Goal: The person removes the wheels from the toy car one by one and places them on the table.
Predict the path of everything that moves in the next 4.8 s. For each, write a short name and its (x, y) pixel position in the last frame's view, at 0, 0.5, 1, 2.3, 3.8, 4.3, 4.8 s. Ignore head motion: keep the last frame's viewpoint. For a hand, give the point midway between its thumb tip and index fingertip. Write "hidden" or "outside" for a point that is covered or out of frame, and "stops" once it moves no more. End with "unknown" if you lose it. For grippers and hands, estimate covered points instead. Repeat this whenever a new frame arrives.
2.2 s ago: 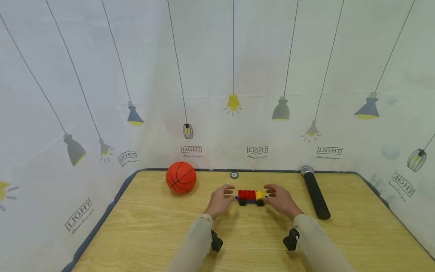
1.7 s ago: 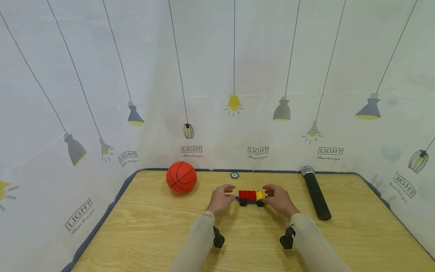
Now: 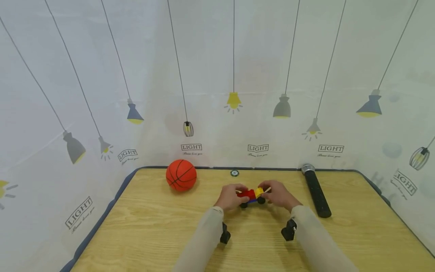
small black toy wheel: (261, 200) (259, 197) (255, 191) (254, 187) (254, 187) (256, 187) (258, 185)
small black toy wheel: (244, 205) (243, 207) (245, 208) (255, 208) (255, 208) (255, 212) (247, 204)
left hand: (248, 191) (253, 188) (249, 186) (251, 185) (252, 186) (252, 187) (244, 181)
right hand: (258, 190) (255, 185) (259, 182) (253, 184) (249, 184) (250, 183) (257, 179)

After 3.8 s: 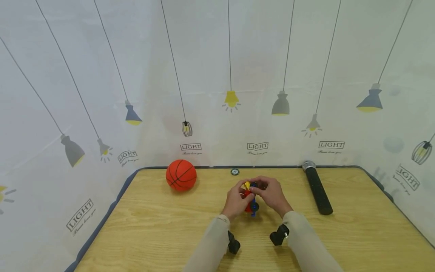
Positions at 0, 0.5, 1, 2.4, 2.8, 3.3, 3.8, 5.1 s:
red, yellow and blue toy car: (249, 199) (250, 202) (243, 194) (239, 195) stops
small black toy wheel: (254, 186) (256, 185) (258, 183) (269, 189) stops
small black toy wheel: (255, 207) (255, 210) (247, 203) (240, 206) (240, 206) (240, 206) (238, 206) (244, 204)
left hand: (251, 184) (252, 186) (243, 180) (239, 182) stops
right hand: (249, 182) (250, 182) (257, 178) (269, 187) (268, 187) (268, 186) (269, 185) (265, 180)

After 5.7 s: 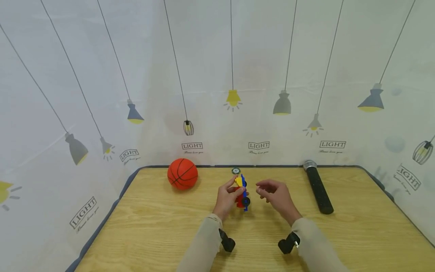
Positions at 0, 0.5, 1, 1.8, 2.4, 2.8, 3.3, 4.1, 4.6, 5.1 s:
small black toy wheel: (246, 202) (247, 200) (249, 200) (248, 202) (246, 201) (245, 203) (244, 199) (267, 185) (276, 186) (276, 188)
right hand: (255, 184) (249, 193) (246, 196) (245, 199) (244, 200) (243, 201) (241, 195) (268, 183) (276, 184) (277, 183)

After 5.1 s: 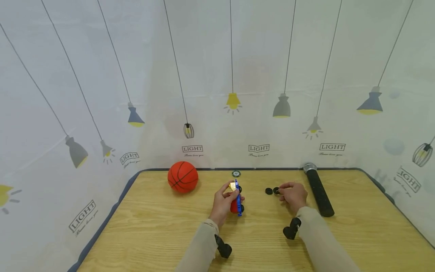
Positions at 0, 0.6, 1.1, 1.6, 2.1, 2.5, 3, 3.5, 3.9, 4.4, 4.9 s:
red, yellow and blue toy car: (237, 199) (238, 199) (238, 199) (239, 199) (240, 199) (240, 198) (242, 197) (240, 196) (242, 193) (246, 190) (243, 188)
small black toy wheel: (242, 208) (244, 208) (244, 208) (245, 208) (246, 209) (247, 207) (251, 205) (250, 204) (249, 203) (248, 202) (243, 199)
right hand: (277, 186) (278, 187) (278, 187) (279, 182) (273, 179) (261, 184) (248, 201) (246, 201) (250, 198) (256, 193) (250, 191)

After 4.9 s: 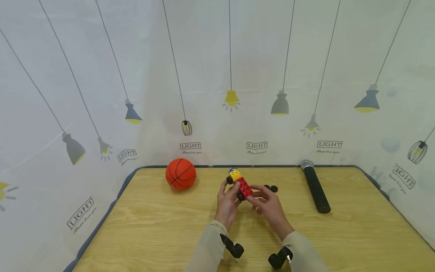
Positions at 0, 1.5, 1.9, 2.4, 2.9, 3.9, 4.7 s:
red, yellow and blue toy car: (241, 185) (243, 204) (244, 205) (246, 208) (244, 208) (240, 202) (238, 203)
small black toy wheel: (241, 196) (252, 195) (252, 194) (254, 197) (253, 197) (253, 195) (270, 188)
left hand: (235, 177) (244, 186) (245, 187) (246, 190) (245, 189) (240, 184) (238, 184)
right hand: (248, 188) (251, 188) (250, 189) (250, 195) (248, 194) (252, 190) (269, 183)

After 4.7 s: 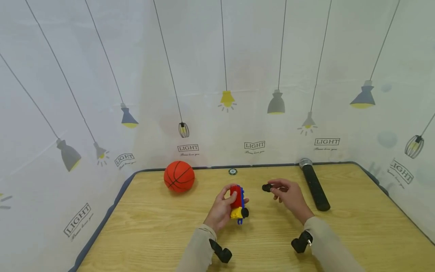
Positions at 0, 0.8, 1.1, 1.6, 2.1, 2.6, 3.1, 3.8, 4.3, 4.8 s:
small black toy wheel: (268, 187) (281, 184) (282, 185) (282, 187) stops
right hand: (268, 183) (279, 180) (281, 180) (281, 183) (281, 183) (280, 184) (281, 184) (282, 184) (281, 181) (273, 174)

